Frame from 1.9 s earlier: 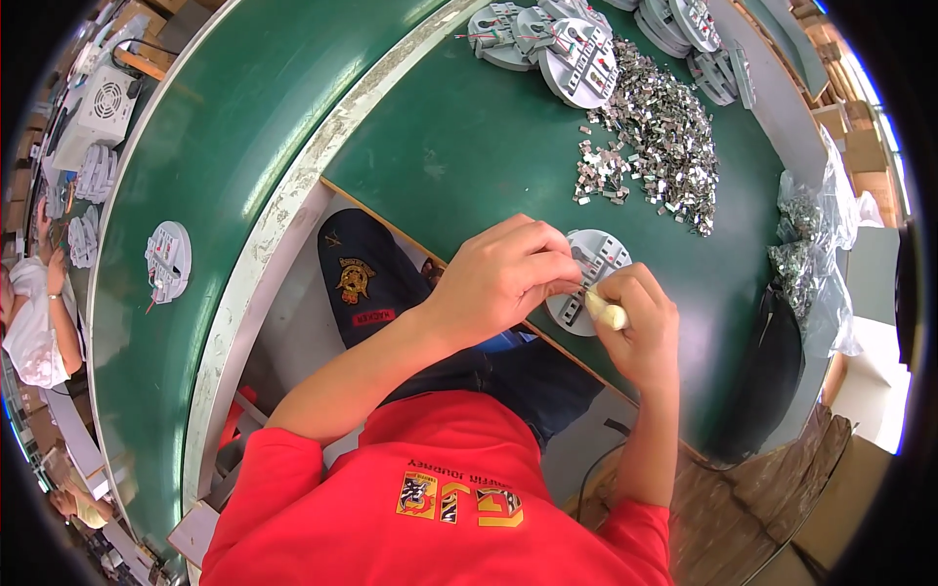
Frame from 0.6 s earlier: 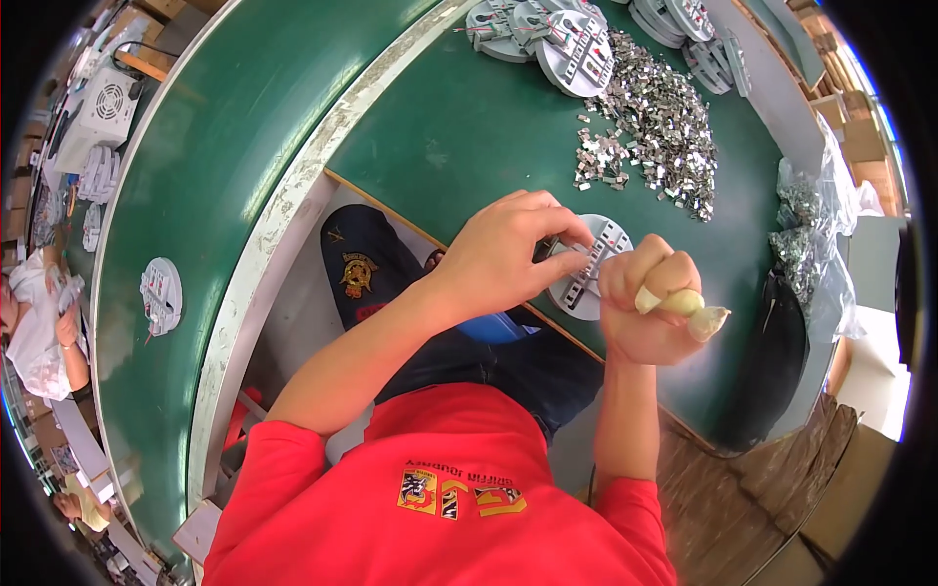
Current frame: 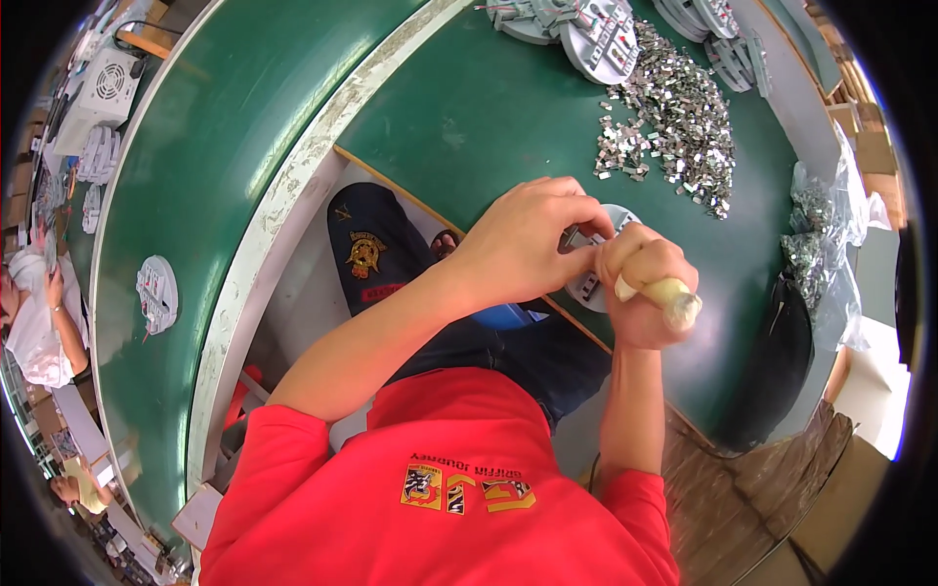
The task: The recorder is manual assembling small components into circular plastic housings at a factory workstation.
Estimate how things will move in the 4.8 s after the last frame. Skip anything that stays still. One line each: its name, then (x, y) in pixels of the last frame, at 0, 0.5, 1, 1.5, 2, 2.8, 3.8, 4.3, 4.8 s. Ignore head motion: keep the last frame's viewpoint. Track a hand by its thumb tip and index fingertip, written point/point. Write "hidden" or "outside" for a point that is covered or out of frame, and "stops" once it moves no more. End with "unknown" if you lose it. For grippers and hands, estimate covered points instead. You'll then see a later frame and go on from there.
round grey plastic housing: (602, 259) (603, 259) (132, 172) (100, 216) stops
round grey plastic housing: (157, 294) (157, 294) (157, 294) (157, 294) (280, 240) (629, 260) (624, 264) (624, 264) (608, 256)
thin metal pick tool: (601, 255) (606, 249) (680, 273) (669, 274) hidden hidden hidden hidden hidden
small metal clip: hidden hidden hidden hidden hidden hidden (647, 215) (664, 239) (604, 252)
left hand: (592, 260)/(599, 234) (582, 263)/(591, 232) (135, 188)/(130, 192) (145, 284)/(116, 277) (321, 289)/(273, 192) (579, 243)/(541, 245) (646, 196)/(628, 200) (629, 219)/(619, 201) (582, 256)/(587, 244)
right hand: (693, 308)/(625, 292) (718, 267)/(641, 264) (783, 285)/(748, 283) (780, 278)/(740, 280) (639, 290)/(651, 259) (599, 280)/(631, 240) (643, 247)/(665, 234) (649, 246)/(669, 243) (613, 268)/(619, 254)

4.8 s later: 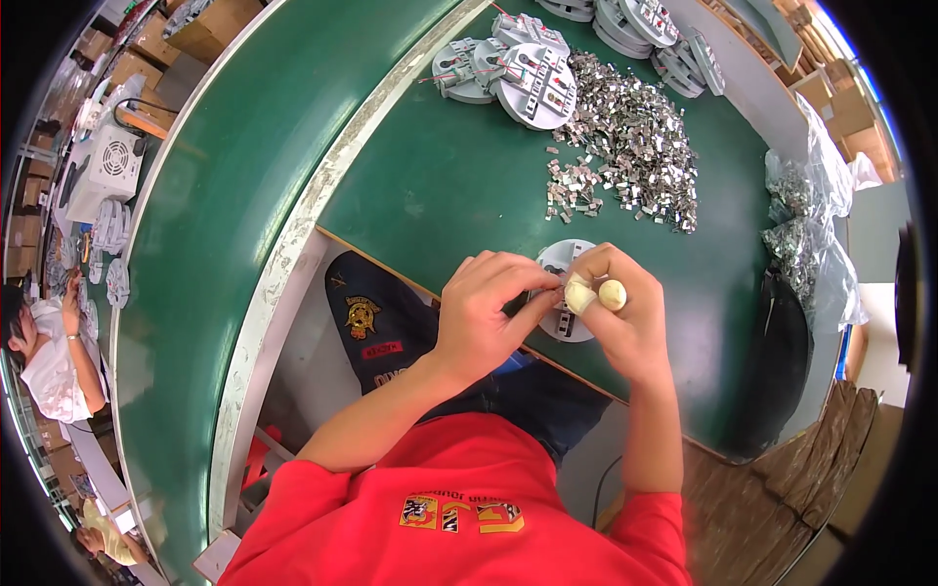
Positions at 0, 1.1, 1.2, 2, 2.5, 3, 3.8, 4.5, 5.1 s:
small metal clip: hidden hidden hidden hidden hidden hidden (562, 234) (582, 253) (569, 266)
left hand: (547, 294)/(547, 283) (555, 303)/(554, 292) (556, 303)/(555, 292) (556, 293)/(554, 285) (559, 297)/(556, 286) (556, 299)/(554, 287) (555, 256)/(549, 246) (555, 247)/(554, 236) (538, 273)/(540, 250)
right hand: (576, 300)/(579, 287) (583, 309)/(589, 293) (580, 312)/(586, 296) (588, 300)/(590, 295) (591, 312)/(585, 290) (583, 313)/(581, 303) (578, 327)/(583, 298) (591, 282)/(603, 254) (576, 290)/(595, 275)

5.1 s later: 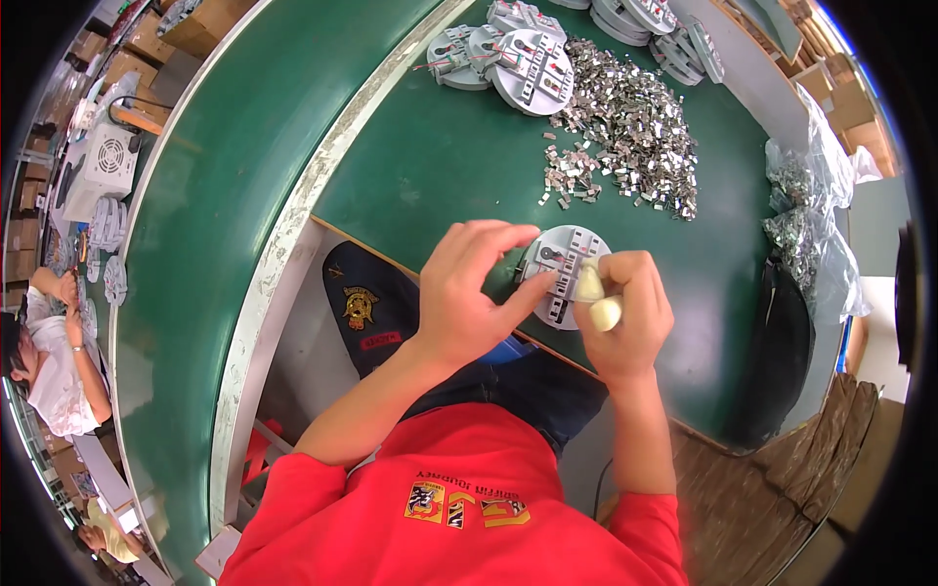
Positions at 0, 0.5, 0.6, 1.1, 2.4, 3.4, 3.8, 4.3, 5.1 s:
round grey plastic housing: (567, 277) (574, 270) (574, 270) (573, 273) (579, 275) (582, 274) (580, 277) (576, 268) (119, 276)
thin metal pick tool: hidden hidden hidden hidden (611, 295) (581, 278) (580, 280) (596, 278) (617, 275)
left hand: (537, 260)/(539, 237) (539, 270)/(553, 254) (540, 270)/(554, 256) (546, 278)/(550, 264) (556, 277)/(557, 256) (555, 280)/(557, 256) (558, 278)/(559, 253) (544, 285)/(541, 259) (113, 286)/(110, 297)
right hand: (576, 277)/(595, 263) (557, 286)/(573, 271) (557, 288)/(573, 272) (579, 301)/(589, 287) (699, 291)/(647, 300) (722, 266)/(642, 281) (724, 261)/(643, 275) (688, 254)/(640, 254) (728, 232)/(683, 245)

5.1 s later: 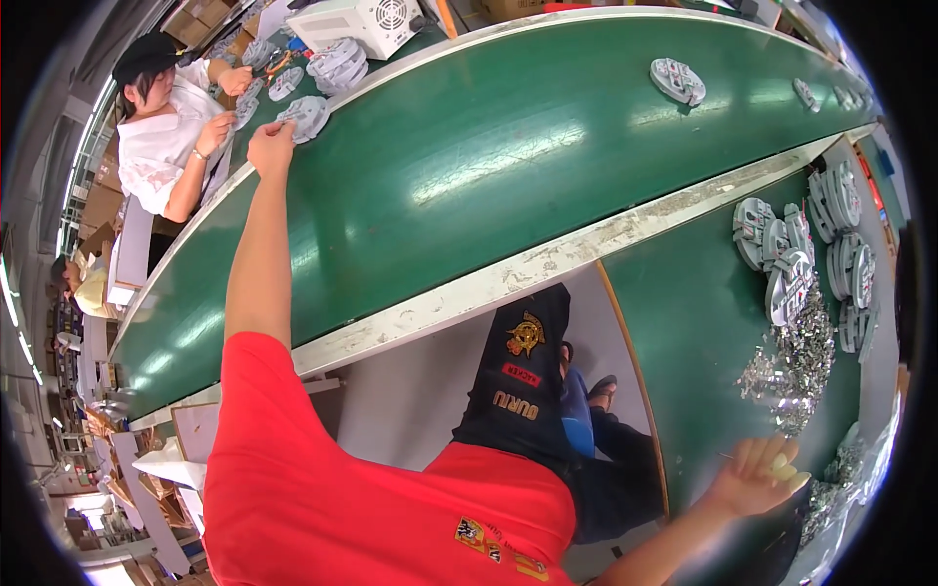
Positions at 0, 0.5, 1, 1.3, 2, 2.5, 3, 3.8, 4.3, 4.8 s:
round grey plastic housing: (677, 81) (677, 81) (677, 81) (677, 81) (655, 140) (684, 454) (700, 449) (723, 455) (718, 450) (707, 446)
thin metal pick tool: (730, 457) (706, 452) (707, 457) (709, 456) hidden hidden hidden hidden hidden hidden
small metal clip: hidden hidden hidden hidden hidden hidden hidden (744, 436) (739, 468) (708, 447)
right hand: (805, 474)/(778, 465) (795, 468)/(760, 463) (792, 484)/(754, 475) (791, 484)/(751, 475) (781, 466)/(757, 451) (679, 470)/(724, 451) (681, 462)/(726, 446) (729, 448)/(757, 443) (725, 465)/(739, 467) (706, 457)/(713, 455)

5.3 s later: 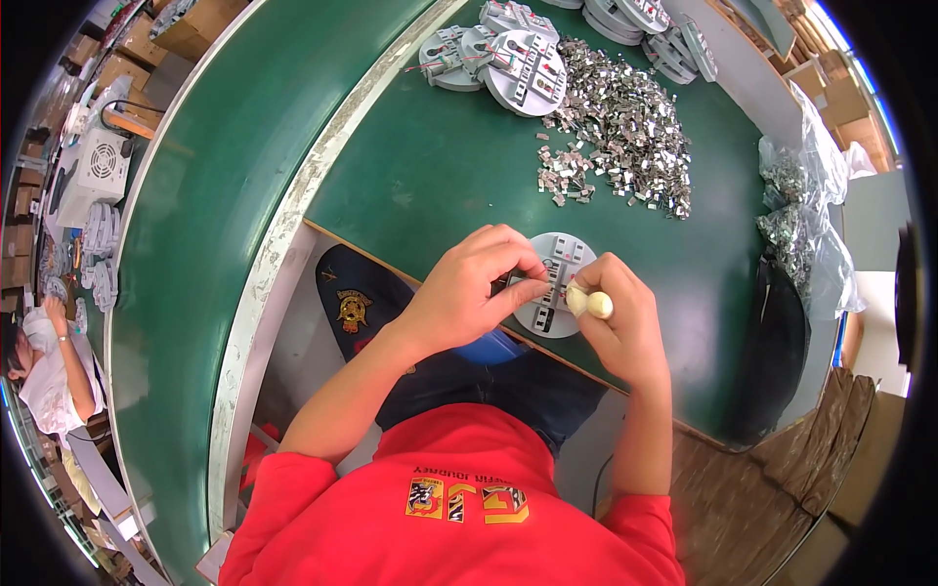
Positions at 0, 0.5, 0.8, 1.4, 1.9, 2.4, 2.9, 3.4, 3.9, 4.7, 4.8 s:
small metal clip: hidden hidden hidden hidden (540, 188) (555, 226) (571, 272) (553, 274) (553, 280) (551, 294) (551, 294)
left hand: (539, 290)/(534, 278) (533, 291)/(529, 280) (533, 292)/(529, 279) (533, 290)/(530, 281) (537, 191)/(528, 188) (525, 238)/(533, 230) (535, 286)/(549, 270) (533, 281)/(538, 267) (538, 286)/(539, 273) (535, 293)/(528, 282) (536, 293)/(529, 282)
right hand: (577, 304)/(585, 289) (564, 311)/(569, 291) (555, 311)/(559, 299) (558, 331)/(556, 289) (553, 332)/(557, 292) (582, 263)/(582, 261) (571, 287)/(572, 283) (551, 294)/(565, 275) (551, 303)/(565, 286) (568, 312)/(565, 295) (568, 312)/(564, 295)

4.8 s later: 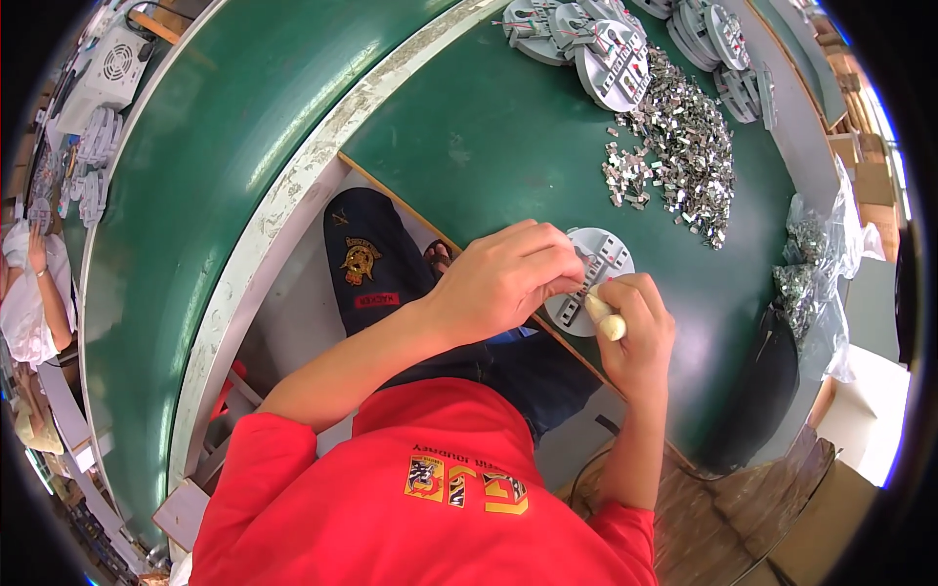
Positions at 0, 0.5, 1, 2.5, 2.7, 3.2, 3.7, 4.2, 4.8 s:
round grey plastic housing: (589, 281) (593, 278) (601, 279) (605, 279) (605, 278) (597, 279) (597, 279) (595, 276) (591, 254)
thin metal pick tool: hidden hidden (628, 310) (597, 280) (594, 277) (606, 271) (608, 269) (609, 266) (678, 300)
left hand: (575, 286)/(573, 274) (569, 287)/(572, 273) (591, 279)/(587, 258) (595, 273)/(588, 262) (596, 273)/(589, 261) (591, 274)/(584, 259) (584, 273)/(583, 253) (582, 271)/(580, 252) (555, 258)/(559, 239)
right hand: (596, 311)/(599, 294) (596, 302)/(593, 292) (759, 361)/(685, 338) (716, 381)/(631, 320) (708, 378)/(627, 315) (746, 304)/(666, 295) (729, 290)/(649, 288) (716, 298)/(642, 288) (786, 336)/(747, 331)

